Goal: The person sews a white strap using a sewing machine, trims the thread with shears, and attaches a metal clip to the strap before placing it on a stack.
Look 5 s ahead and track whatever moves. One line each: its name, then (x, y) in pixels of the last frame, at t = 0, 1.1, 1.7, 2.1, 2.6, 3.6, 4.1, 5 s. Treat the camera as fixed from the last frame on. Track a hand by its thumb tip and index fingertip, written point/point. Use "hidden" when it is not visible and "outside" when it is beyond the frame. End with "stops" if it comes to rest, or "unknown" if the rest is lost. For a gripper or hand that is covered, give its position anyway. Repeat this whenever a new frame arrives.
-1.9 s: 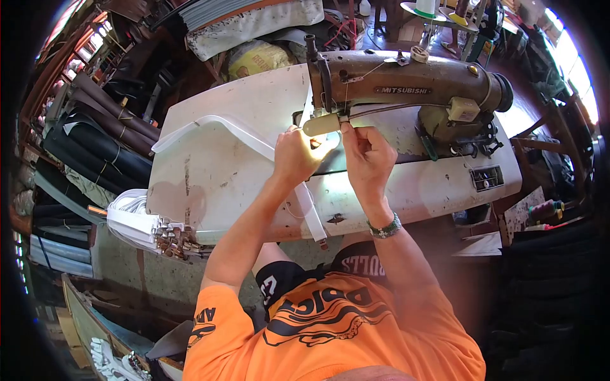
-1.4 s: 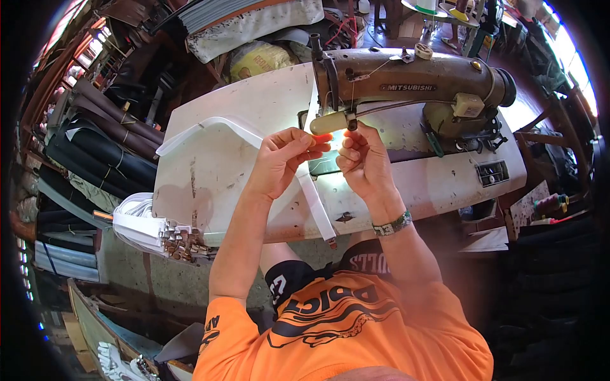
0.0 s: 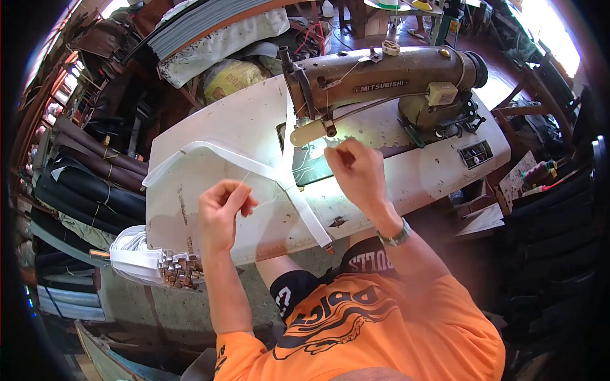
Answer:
dark green thread snips: (414, 135) (414, 135) (413, 128) (403, 184) (341, 220) (419, 140) (424, 153) (424, 153)
white sewing thread: (262, 164) (254, 152) (210, 173) (305, 178) (312, 179) (253, 139) (297, 158) (328, 169)
left hand: (244, 186)/(248, 192) (237, 203)/(235, 199) (196, 303)/(174, 283) (297, 223)/(292, 223) (315, 194)/(312, 190) (224, 151)/(221, 153) (285, 148)/(291, 149) (303, 176)/(316, 174)
right hand: (331, 151)/(337, 155) (411, 161)/(412, 145) (406, 135)/(411, 128) (406, 163)/(389, 169) (347, 196)/(327, 219) (409, 136)/(415, 129) (322, 174)/(316, 168) (355, 136)/(334, 146)

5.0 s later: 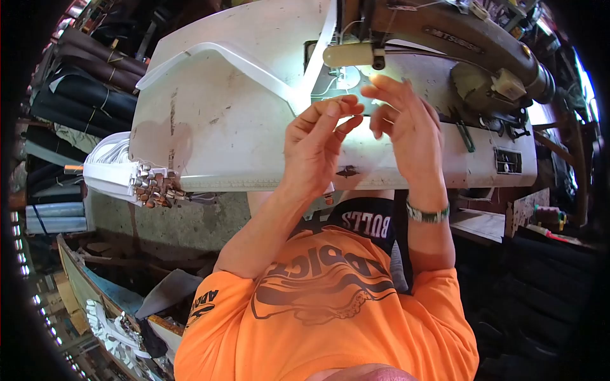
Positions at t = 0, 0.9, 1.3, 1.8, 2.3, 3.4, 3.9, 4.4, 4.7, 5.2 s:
white Y-shaped strap with metal clip: (298, 100) (298, 100) (298, 100) (298, 100) (298, 100) (311, 107) (301, 111) (337, 66) (338, 66) (343, 67)
white sewing thread: (362, 107) (339, 92) (349, 105) (365, 101) (366, 112) (354, 69) (352, 66) hidden hidden hidden
left hand: (328, 106)/(345, 108) (321, 104)/(342, 98) (337, 105)/(351, 100) (356, 113)/(369, 109) (362, 121)/(374, 117) (360, 73)/(346, 61) (333, 77)/(316, 58) (344, 76)/(314, 57) (341, 75)/(311, 55) (341, 72)/(322, 62)
right hand: (408, 81)/(377, 82) (347, 125)/(340, 110) (351, 127)/(350, 123) (362, 145)/(356, 118) (386, 136)/(382, 135) (357, 76)/(360, 68) (357, 72)/(363, 66) (360, 74)/(364, 69) stops

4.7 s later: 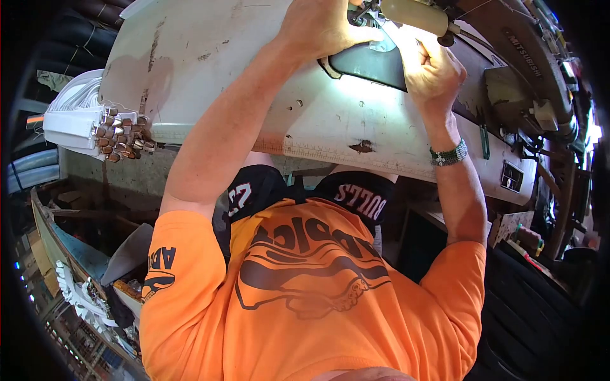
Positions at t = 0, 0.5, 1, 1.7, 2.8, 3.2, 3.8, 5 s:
white Y-shaped strap with metal clip: (383, 23) (391, 27) (391, 27) (389, 27) outside stops
white sewing thread: hidden hidden hidden hidden (425, 102) (373, 106) (288, 148) (252, 89)
sewing machine handwheel: (577, 135) (577, 135) (577, 135) (577, 135) (577, 135) (565, 122) (574, 129) (581, 123)
left hand: (384, 34)/(354, 1) (388, 31)/(366, 13) (387, 31)/(370, 7) (380, 24)/(366, 16) (401, 145)/(426, 141) (349, 96)/(374, 99) (271, 150)/(275, 144) (155, 163)/(165, 158)
right hand: (404, 39)/(413, 36) (407, 42)/(413, 34) (405, 41)/(410, 32) (400, 39)/(402, 29) (427, 180)/(445, 188) (580, 109)/(574, 100) unknown

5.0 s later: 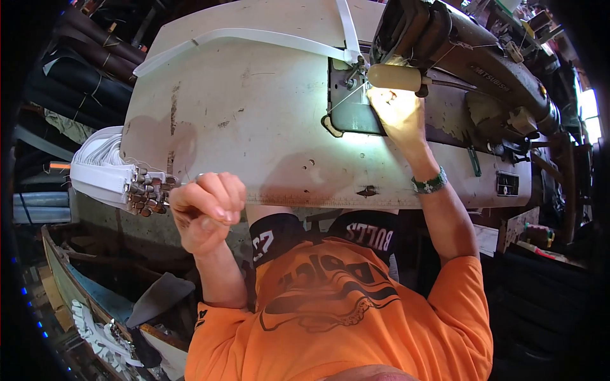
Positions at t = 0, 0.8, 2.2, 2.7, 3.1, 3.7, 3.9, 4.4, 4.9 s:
white sewing thread: (281, 164) (361, 104) (360, 86) stops
left hand: (213, 222)/(219, 218) (354, 108)/(350, 107) (354, 88)/(354, 86) stops
right hand: (372, 92)/(373, 87) (397, 90)/(396, 83) (377, 96)/(375, 87) (381, 97)/(380, 90) stops

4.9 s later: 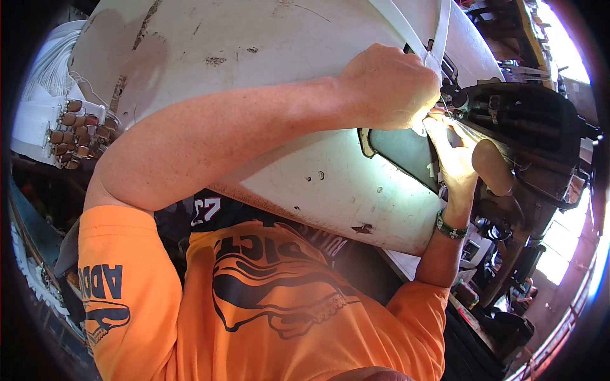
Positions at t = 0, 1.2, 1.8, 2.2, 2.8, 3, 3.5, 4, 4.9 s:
white Y-shaped strap with metal clip: (433, 63) (433, 63) (433, 63) (433, 63) (439, 62) (442, 72) (438, 89) (419, 115) (409, 106)
white sewing thread: (435, 112) (456, 171) (432, 228) (438, 227) (428, 209) stops
left hand: (419, 105)/(411, 105) (411, 98)/(410, 97) (455, 109)/(478, 111) (412, 99)/(416, 97) (431, 57)/(453, 49) (419, 54)/(436, 42) (418, 72)/(432, 67) (405, 99)/(413, 80) (410, 134)/(411, 103)
right hand: (429, 128)/(432, 119) (456, 217)/(461, 208) (409, 280)/(409, 281) (416, 274)/(417, 274) (447, 237)/(458, 229) (448, 179)/(463, 167) (439, 199)/(452, 185) (402, 240)/(417, 226) (461, 141)/(464, 138)

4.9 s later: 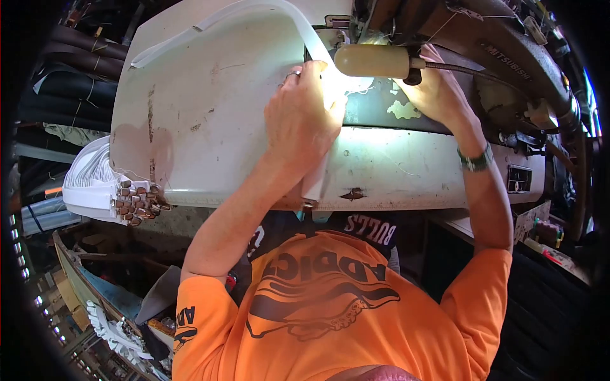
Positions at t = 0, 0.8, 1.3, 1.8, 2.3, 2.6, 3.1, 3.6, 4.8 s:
sewing machine handwheel: (569, 114) hidden hidden (572, 119) (572, 120) (572, 120) (572, 120) (571, 118) (582, 124)
left hand: (338, 96)/(322, 74) (339, 88)/(328, 69) (337, 84)/(326, 67) (340, 81)/(328, 66) (341, 82)/(328, 65) (341, 82)/(328, 66) (341, 83)/(327, 68) (339, 82)/(328, 67) (323, 87)/(313, 79)
right hand: (399, 69)/(402, 65) (392, 76)/(393, 54) (469, 150)/(458, 118) (572, 98)/(571, 90) (573, 108)/(571, 100) (574, 111)/(573, 103) (573, 116)/(570, 108) (571, 117)/(569, 109) (389, 103)/(384, 93)

